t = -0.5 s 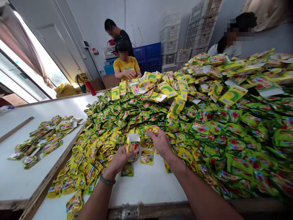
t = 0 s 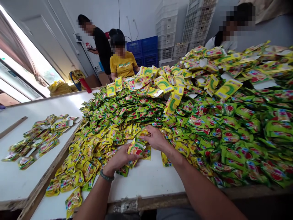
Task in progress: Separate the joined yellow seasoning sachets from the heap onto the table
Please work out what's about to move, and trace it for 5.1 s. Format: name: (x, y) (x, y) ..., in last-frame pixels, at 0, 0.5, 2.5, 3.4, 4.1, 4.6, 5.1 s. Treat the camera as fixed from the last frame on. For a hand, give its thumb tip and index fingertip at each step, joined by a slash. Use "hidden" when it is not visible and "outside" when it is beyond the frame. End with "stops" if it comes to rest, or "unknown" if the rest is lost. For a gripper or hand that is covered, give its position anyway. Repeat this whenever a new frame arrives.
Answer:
yellow-green cardboard sleeve: (136, 149) (135, 149) outside stops
yellow and green sachet bunch: (146, 153) (146, 153) (146, 153) (140, 141) (139, 145) (139, 140) (147, 131)
left hand: (141, 156)/(139, 151) (142, 155)/(139, 150) (116, 142)/(113, 143) (138, 142)/(134, 138) (138, 141)/(136, 142) (134, 101)/(138, 93) (127, 101)/(124, 98)
right hand: (141, 137)/(142, 135) (140, 135)/(140, 134) (146, 137)/(147, 134) (140, 134)/(140, 134) (135, 141)/(136, 142) (138, 138)/(136, 136) (143, 128)/(143, 126)

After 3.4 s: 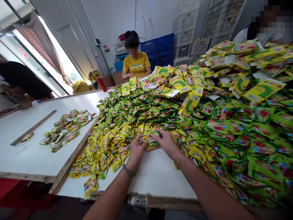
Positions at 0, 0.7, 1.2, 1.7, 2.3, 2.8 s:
yellow and green sachet bunch: (152, 140) (151, 144) (152, 139) (163, 131) (155, 132) (164, 125)
yellow-green cardboard sleeve: hidden hidden hidden (146, 95) (143, 135) (145, 138)
left hand: (150, 141)/(146, 137) (150, 140)/(148, 141) (148, 101)/(153, 92) (142, 100)/(139, 98) (147, 145)/(144, 128) (144, 138)/(144, 136)
right hand: (152, 133)/(152, 134) (148, 139)/(148, 141) (150, 137)/(148, 135) (156, 127)/(155, 126) (153, 131)/(153, 127) (160, 125)/(160, 123)

